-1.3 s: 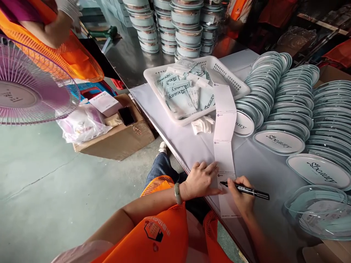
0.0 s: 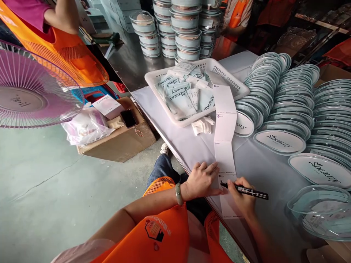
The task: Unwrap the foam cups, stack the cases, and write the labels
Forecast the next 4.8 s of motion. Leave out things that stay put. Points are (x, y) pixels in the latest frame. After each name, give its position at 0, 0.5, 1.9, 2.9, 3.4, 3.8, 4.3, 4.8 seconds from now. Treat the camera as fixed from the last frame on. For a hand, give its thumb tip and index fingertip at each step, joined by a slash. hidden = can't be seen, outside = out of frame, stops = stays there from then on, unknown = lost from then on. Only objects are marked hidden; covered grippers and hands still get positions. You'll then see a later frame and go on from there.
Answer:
black marker pen: (245, 191) (248, 189) (250, 192) (254, 191) (253, 192) (254, 192) (258, 193) (262, 196)
right hand: (228, 180)/(236, 190) (232, 178)/(237, 187) (234, 180)/(241, 191) (238, 179)/(244, 189) (237, 181)/(243, 190) (238, 181)/(245, 192) (243, 180)/(247, 191) (245, 181)/(250, 192)

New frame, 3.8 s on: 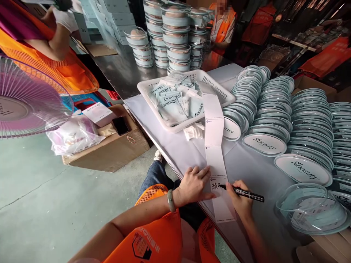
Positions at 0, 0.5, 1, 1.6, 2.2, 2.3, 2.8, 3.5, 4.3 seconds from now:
black marker pen: (242, 192) (246, 192) (250, 195) (251, 193) (251, 192) (252, 193) (250, 193) (238, 202) (238, 202)
right hand: (227, 182)/(234, 192) (232, 182)/(237, 192) (234, 182)/(239, 193) (236, 180)/(240, 191) (236, 181)/(243, 192) (236, 181)/(243, 192) (236, 181)/(242, 192) (221, 190)/(228, 199) (223, 190)/(230, 200)

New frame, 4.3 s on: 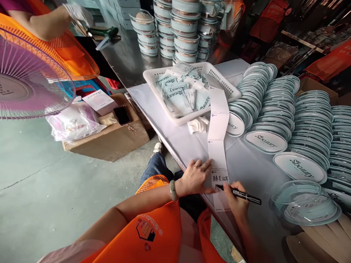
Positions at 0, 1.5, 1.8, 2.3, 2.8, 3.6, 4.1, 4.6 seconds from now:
black marker pen: (239, 194) (248, 195) (246, 193) (246, 194) (247, 196) (249, 196) (252, 196) (258, 199)
right hand: (225, 182)/(230, 192) (232, 182)/(237, 193) (231, 182)/(236, 192) (231, 183)/(237, 192) (231, 184)/(236, 193) (236, 184)/(240, 194) (237, 182)/(242, 193) (240, 186)/(245, 195)

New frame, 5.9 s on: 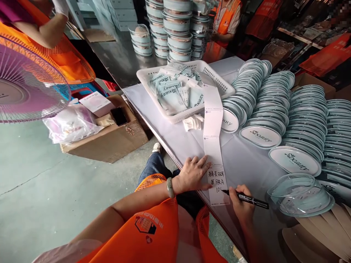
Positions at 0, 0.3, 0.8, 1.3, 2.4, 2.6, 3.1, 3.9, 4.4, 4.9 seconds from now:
black marker pen: (245, 198) (249, 200) (236, 208) (235, 209) (251, 211) (251, 210) (249, 211) (249, 207) (245, 208) (241, 189)
white label strip: (212, 137) (211, 137) (211, 137) (211, 137) (211, 138) (212, 138) (212, 138) (212, 138) (211, 138) (212, 147)
left hand: (212, 187)/(210, 162) (212, 187)/(210, 162) (211, 189)/(209, 162) (211, 189)/(209, 162) (212, 188)/(210, 162) (211, 189)/(209, 162) (212, 189)/(210, 163) (212, 189)/(209, 162) (212, 189)/(209, 162) (212, 206)/(212, 175)
right hand: (230, 186)/(236, 197) (234, 186)/(239, 196) (219, 195)/(226, 205) (219, 196)/(226, 206) (234, 197)/(240, 206) (234, 196)/(240, 206) (234, 197)/(240, 207) (233, 195)/(238, 205) (229, 195)/(236, 205) unknown

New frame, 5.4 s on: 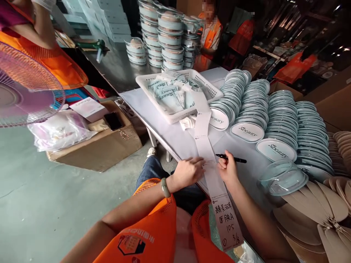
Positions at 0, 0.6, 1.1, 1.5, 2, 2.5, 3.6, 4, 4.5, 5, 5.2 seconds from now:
black marker pen: (231, 158) (227, 165) (225, 166) (226, 168) (224, 168) (223, 168) (226, 168) (225, 168) (226, 169) (231, 169) (231, 167)
left hand: (205, 172)/(206, 163) (208, 174)/(202, 154) stops
right hand: (225, 148)/(227, 158) (214, 160)/(218, 166) (212, 160)/(217, 166) (212, 161)/(218, 169) (211, 161)/(217, 168) (211, 162)/(218, 169) (213, 161)/(219, 169) (213, 162)/(219, 169) (214, 162)/(221, 170) (218, 161)/(223, 170) (218, 161)/(224, 170)

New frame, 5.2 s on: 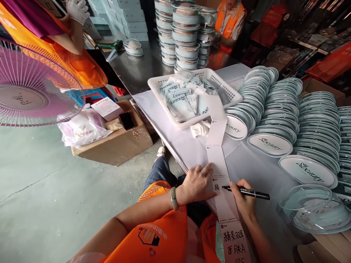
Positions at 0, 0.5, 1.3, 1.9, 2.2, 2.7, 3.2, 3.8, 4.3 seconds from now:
black marker pen: (246, 191) (244, 193) (244, 195) (250, 195) (248, 195) (250, 195) (255, 192) (251, 194) (252, 193)
right hand: (231, 181)/(237, 192) (229, 183)/(236, 192) (229, 184)/(236, 193) (234, 183)/(240, 193) (232, 183)/(239, 194) (234, 183)/(240, 193) stops

